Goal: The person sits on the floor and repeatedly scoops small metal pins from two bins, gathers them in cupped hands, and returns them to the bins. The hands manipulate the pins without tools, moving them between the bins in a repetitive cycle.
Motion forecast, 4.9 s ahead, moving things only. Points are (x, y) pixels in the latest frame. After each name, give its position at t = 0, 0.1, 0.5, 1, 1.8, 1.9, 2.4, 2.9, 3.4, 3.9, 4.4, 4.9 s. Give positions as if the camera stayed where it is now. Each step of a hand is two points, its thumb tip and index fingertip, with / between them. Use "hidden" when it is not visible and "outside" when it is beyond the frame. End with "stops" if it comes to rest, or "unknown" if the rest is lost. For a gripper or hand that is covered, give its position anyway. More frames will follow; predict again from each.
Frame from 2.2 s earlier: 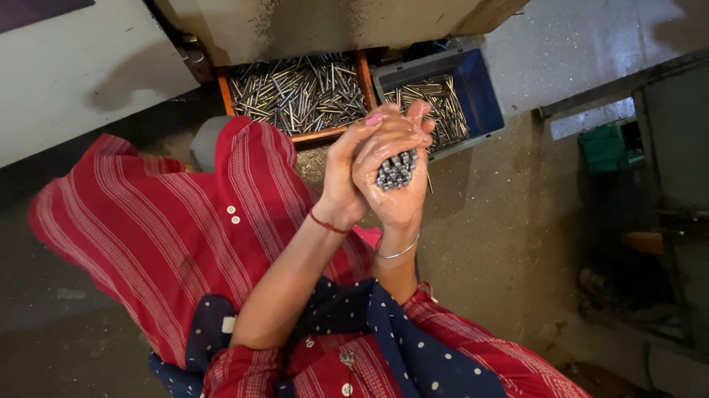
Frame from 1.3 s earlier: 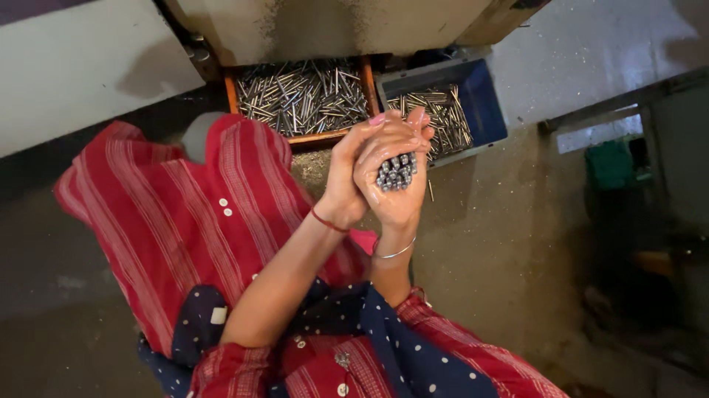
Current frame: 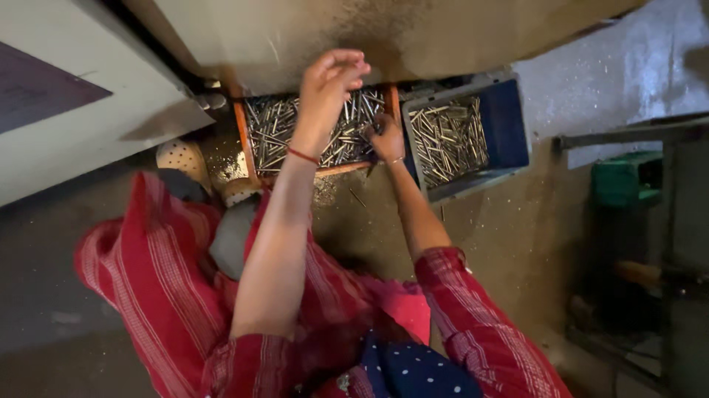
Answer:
bundle of steel pins: hidden hidden hidden hidden hidden hidden hidden hidden hidden (341, 151) (418, 254) (438, 318)
left hand: (358, 64)/(361, 56) (358, 65)/(359, 56) (367, 72)/(368, 62) (373, 73)/(372, 65) (361, 66)/(360, 59) (363, 64)/(363, 57) (358, 60)/(358, 55) (357, 57)/(359, 49) (360, 57)/(363, 50) (354, 58)/(352, 54) (349, 118)/(407, 124) (366, 231)/(457, 250)
right hand: (362, 120)/(374, 107) (347, 111)/(371, 88) (327, 87)/(349, 59) (315, 90)/(333, 68) (331, 75)/(343, 60) (333, 79)/(343, 64) (316, 119)/(319, 110) (321, 75)/(311, 69) (304, 117)/(305, 103) (320, 143)/(326, 137) (383, 223)/(400, 240) (386, 303)/(420, 308)

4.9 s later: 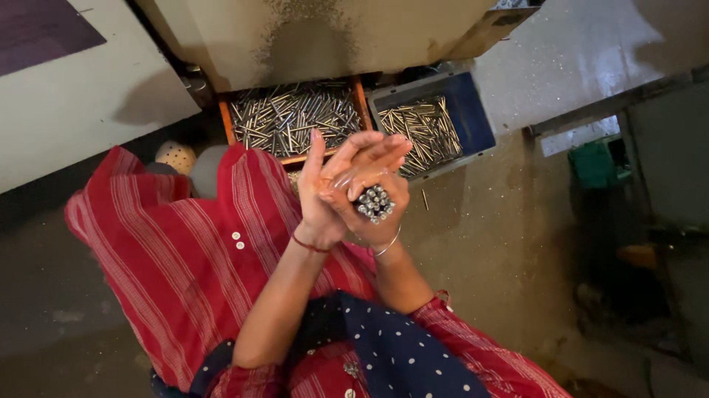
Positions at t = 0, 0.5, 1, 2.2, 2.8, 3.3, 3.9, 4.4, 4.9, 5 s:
bundle of steel pins: (374, 203) (378, 206) (371, 212) (377, 184) (378, 189) (373, 188) (373, 185) (367, 196) (369, 202) (376, 194)
left hand: (306, 135)/(380, 137) (317, 145)/(381, 154) (319, 153)/(377, 159) (348, 136)/(374, 125) (347, 144)/(367, 138) (343, 143)/(361, 135) (341, 143)/(360, 138) (343, 142)/(371, 139) (357, 152)/(385, 130) (353, 149)/(365, 124)
right hand: (326, 190)/(356, 193) (330, 195)/(359, 198) (326, 202)/(352, 204) (389, 138)/(390, 140) (392, 131)/(392, 150) (386, 137)/(379, 145) (384, 132)/(377, 141) (386, 141)/(382, 143) (406, 146)/(393, 148) (420, 140)/(400, 150)

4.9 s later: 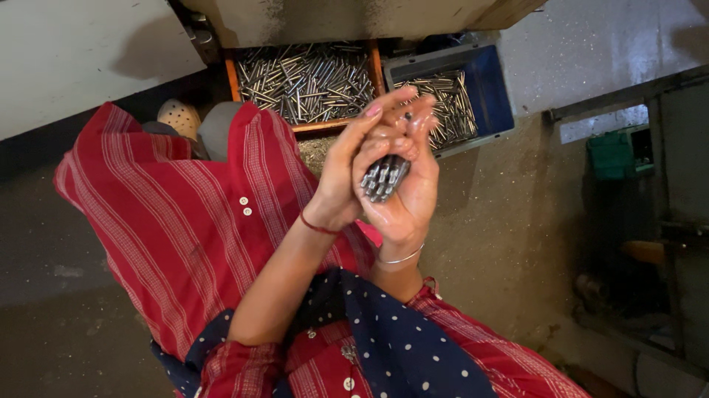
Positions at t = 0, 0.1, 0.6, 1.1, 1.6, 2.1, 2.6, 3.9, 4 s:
bundle of steel pins: (384, 177) (392, 168) (441, 145) (441, 142) (426, 137) (416, 139) (448, 171) (464, 177) (462, 177)
single steel pin: hidden hidden hidden hidden (413, 139) (396, 129) hidden hidden hidden
left hand: (375, 120)/(408, 98) (371, 118)/(386, 90) (411, 151)/(409, 143) (412, 157)/(411, 146) (405, 147)/(404, 135) (376, 127)/(376, 125) (380, 126)/(352, 121) (335, 83)/(352, 100) (336, 83)/(352, 100)
right hand: (430, 118)/(415, 119) (445, 112)/(424, 122) (508, 121)/(490, 121) (500, 114)/(476, 119) (470, 112)/(454, 118) (449, 125)/(436, 130) (478, 158)/(468, 165) (520, 124)/(496, 130) (519, 125)/(493, 131)

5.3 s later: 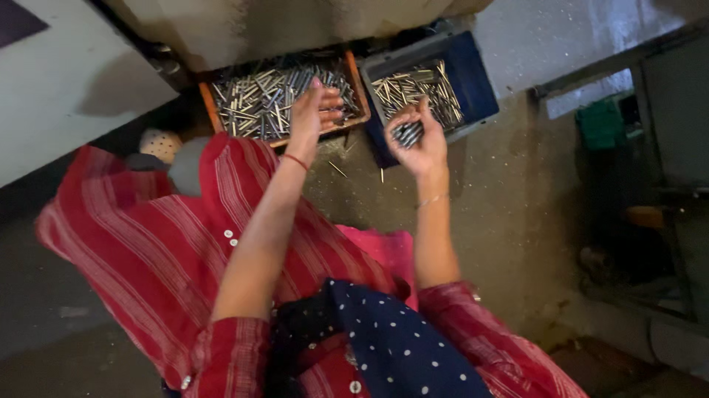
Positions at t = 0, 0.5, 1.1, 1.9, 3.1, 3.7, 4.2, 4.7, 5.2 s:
bundle of steel pins: hidden hidden hidden hidden hidden hidden hidden (317, 91) (358, 126)
left hand: (313, 80)/(332, 94) (283, 48)/(287, 50) (293, 30)/(295, 28) (295, 26)/(294, 22) (288, 22)/(289, 18) (289, 20)/(289, 16) (285, 21)/(287, 16) (279, 26)/(285, 25) (265, 84)/(336, 58)
right hand: (429, 95)/(420, 113) (406, 94)/(396, 92) (278, 81)/(272, 77) (271, 78)/(270, 78) (288, 92)/(294, 89) (286, 41)/(284, 41) (276, 88)/(286, 72) (293, 81)/(301, 74) (316, 112)/(339, 110)

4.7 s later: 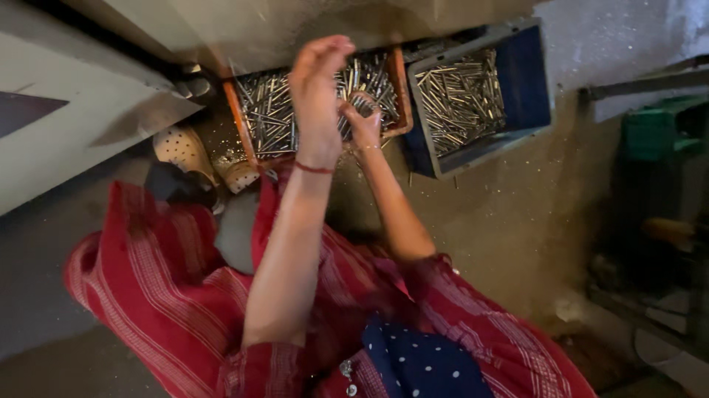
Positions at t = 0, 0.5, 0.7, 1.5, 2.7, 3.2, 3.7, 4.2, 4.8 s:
bundle of steel pins: (362, 107) (444, 234) (449, 281) (452, 335) (493, 361) (487, 345) (461, 245) (426, 242) (420, 231)
single steel pin: hidden hidden hidden hidden hidden hidden hidden (422, 229) (410, 211)
left hand: (336, 51)/(342, 44) (334, 165)/(421, 136) (374, 213)/(455, 173) (393, 250)/(458, 219) (446, 269)/(506, 255) (444, 271)/(492, 239) (453, 221)/(471, 199) (412, 213)/(417, 208) (410, 184)/(411, 180)
right hand: (336, 95)/(345, 85) (397, 213)/(427, 217) (394, 266)/(442, 267) (406, 339)/(452, 324) (445, 351)/(483, 351) (438, 330)/(474, 338) (425, 234)/(449, 229) (410, 241)/(409, 229) (409, 222)/(396, 216)

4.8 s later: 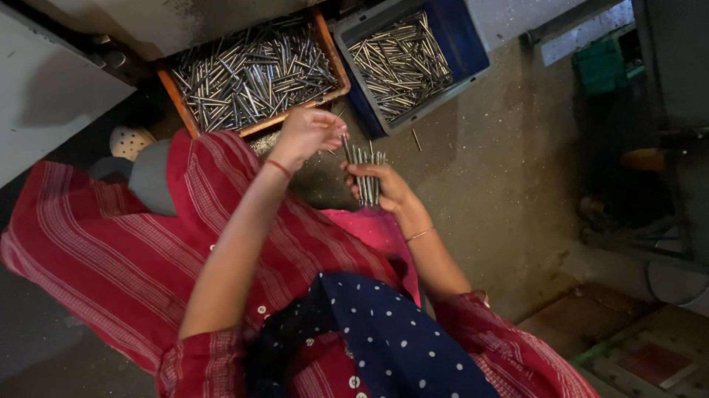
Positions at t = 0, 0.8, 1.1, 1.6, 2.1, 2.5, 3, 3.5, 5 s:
bundle of steel pins: (369, 177) (397, 159) (378, 170) (373, 213) (399, 215) (430, 215) (420, 222) (418, 222) (419, 155)
single steel pin: (347, 150) hidden hidden (286, 182) stops
left hand: (343, 126)/(344, 124) (326, 93)/(359, 98) (316, 130)/(377, 107) (312, 154)/(368, 123) (349, 142)/(408, 118) (386, 148)/(444, 129) (382, 152)/(437, 134) (380, 153)/(435, 137) (385, 85)/(428, 90)
right hand: (355, 169)/(345, 168) (377, 156)/(383, 146) (330, 171)/(357, 156) (314, 210)/(344, 195) (336, 203)/(364, 194) (445, 177)/(469, 143) (365, 210)/(398, 209) (361, 211)/(391, 206) (443, 116)/(442, 101)

